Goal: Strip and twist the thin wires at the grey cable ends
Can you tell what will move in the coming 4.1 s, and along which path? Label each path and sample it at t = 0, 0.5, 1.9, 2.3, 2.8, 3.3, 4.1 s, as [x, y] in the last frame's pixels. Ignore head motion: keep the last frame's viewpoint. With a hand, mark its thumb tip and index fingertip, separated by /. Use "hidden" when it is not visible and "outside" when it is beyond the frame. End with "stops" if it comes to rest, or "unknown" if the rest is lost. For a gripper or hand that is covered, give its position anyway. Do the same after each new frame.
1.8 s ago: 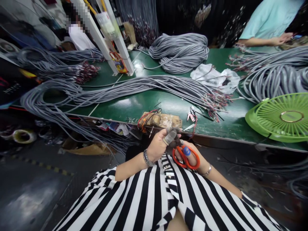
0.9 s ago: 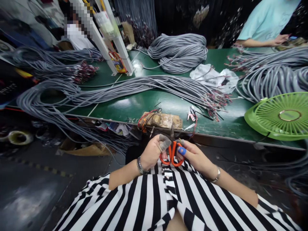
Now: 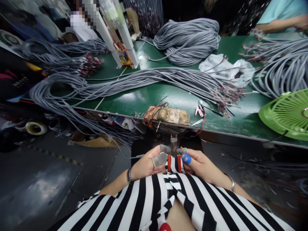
orange-handled scissors: [174, 155] [179, 151] [242, 123] stops
small pink-white nail clipper: [200, 111] [200, 111] [200, 111] [201, 111] [214, 103] [173, 140] [172, 142]
left hand: [168, 156]/[169, 156] [168, 146]/[169, 139] [155, 140]/[153, 138] [166, 140]/[163, 143] [161, 136]/[162, 139] [168, 134]/[167, 140] [170, 138]/[168, 146]
right hand: [182, 157]/[178, 162] [185, 149]/[178, 148] [237, 129]/[244, 122] [200, 117]/[204, 111] [213, 108]/[214, 107] [174, 142]/[176, 146] [173, 144]/[178, 149]

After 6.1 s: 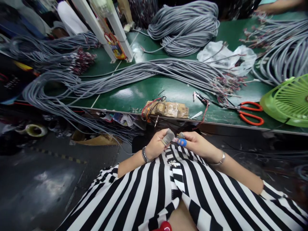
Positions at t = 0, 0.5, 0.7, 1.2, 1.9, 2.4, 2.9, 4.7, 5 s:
small pink-white nail clipper: [176, 140] [175, 136] [175, 136] [176, 131] [176, 133] [202, 131] [231, 131] hidden hidden
left hand: [175, 136]/[171, 142] [170, 132]/[171, 138] [172, 134]/[172, 140] [170, 128]/[174, 135] [169, 127]/[173, 138] [172, 132]/[173, 141] [177, 133]/[175, 140] [175, 133]/[174, 140] [174, 133]/[173, 141]
right hand: [177, 143]/[180, 147] [177, 139]/[177, 143] [176, 138]/[179, 142] [179, 131]/[179, 136] [182, 136]/[177, 130] [202, 132]/[202, 138] [230, 132]/[231, 140] unknown

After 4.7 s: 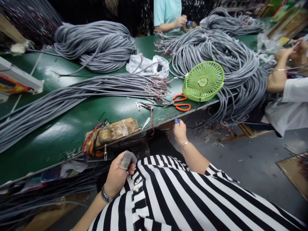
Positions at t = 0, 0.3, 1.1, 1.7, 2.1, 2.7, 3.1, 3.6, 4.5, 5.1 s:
orange-handled scissors: [176, 103] [176, 103] [176, 103] [176, 103] [176, 103] [176, 103] [176, 103] [176, 104] [193, 111] [150, 145]
left hand: [131, 154]/[134, 161] [129, 156]/[134, 164] [121, 165]/[126, 172] [120, 167]/[125, 173] [116, 168]/[122, 171] [137, 158]/[139, 151] [127, 155]/[128, 153] [127, 155]/[127, 153] [132, 154]/[131, 151] [123, 155]/[125, 151]

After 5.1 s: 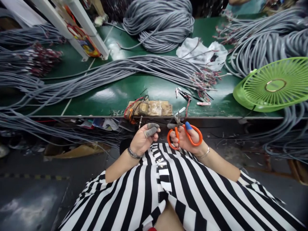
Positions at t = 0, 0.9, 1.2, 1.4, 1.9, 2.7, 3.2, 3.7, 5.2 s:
orange-handled scissors: [182, 131] [182, 128] [182, 128] [182, 127] [184, 126] [187, 121] [189, 120] [189, 117] [194, 101]
left hand: [157, 129]/[157, 127] [158, 130]/[157, 128] [158, 131]/[157, 127] [159, 131]/[157, 127] [160, 134]/[159, 130] [167, 144]/[172, 140] [167, 142]/[170, 137] [165, 136]/[166, 134] [179, 112]/[177, 106]
right hand: [186, 122]/[180, 132] [186, 120]/[179, 129] [186, 118]/[176, 126] [187, 117]/[177, 125] [188, 117]/[175, 120] [192, 114]/[183, 119] [197, 112]/[183, 114] [197, 108]/[182, 110] [199, 97]/[185, 98]

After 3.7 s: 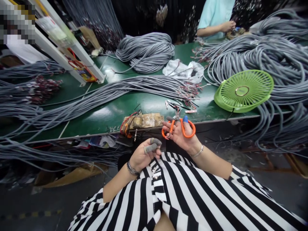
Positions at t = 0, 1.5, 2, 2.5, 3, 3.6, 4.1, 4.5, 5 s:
orange-handled scissors: [178, 124] [180, 110] [181, 113] [180, 108] [181, 105] [182, 104] stops
left hand: [158, 145]/[159, 143] [167, 122]/[165, 116] [167, 122]/[167, 122] [158, 119]/[158, 121] [171, 115]/[171, 107] [161, 105]/[161, 108] [165, 111]/[163, 105] [165, 113]/[164, 107] [166, 114]/[164, 109]
right hand: [183, 116]/[171, 119] [183, 107]/[171, 109] [181, 109]/[171, 111] [186, 102]/[174, 104] [183, 101]/[173, 101] [184, 101]/[174, 101] [187, 101]/[176, 100] stops

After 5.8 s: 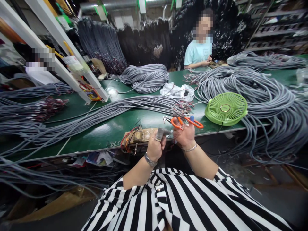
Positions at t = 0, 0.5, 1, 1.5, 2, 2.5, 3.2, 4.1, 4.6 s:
orange-handled scissors: [185, 121] [184, 122] [180, 124] [179, 124] [178, 124] [174, 115] [172, 119] [175, 119] [184, 114]
left hand: [161, 129]/[168, 134] [165, 131]/[168, 137] [166, 131]/[169, 137] [166, 130]/[169, 136] [170, 129]/[169, 136] [168, 136]/[167, 138] [157, 124]/[161, 129] [161, 130]/[161, 133] [183, 172]/[181, 172]
right hand: [189, 117]/[177, 115] [190, 118]/[176, 117] [184, 119]/[176, 117] [182, 119]/[175, 117] [180, 118]/[174, 119] [177, 108]/[166, 115] [172, 114]/[165, 117] [178, 112]/[172, 114] [186, 105]/[182, 111]

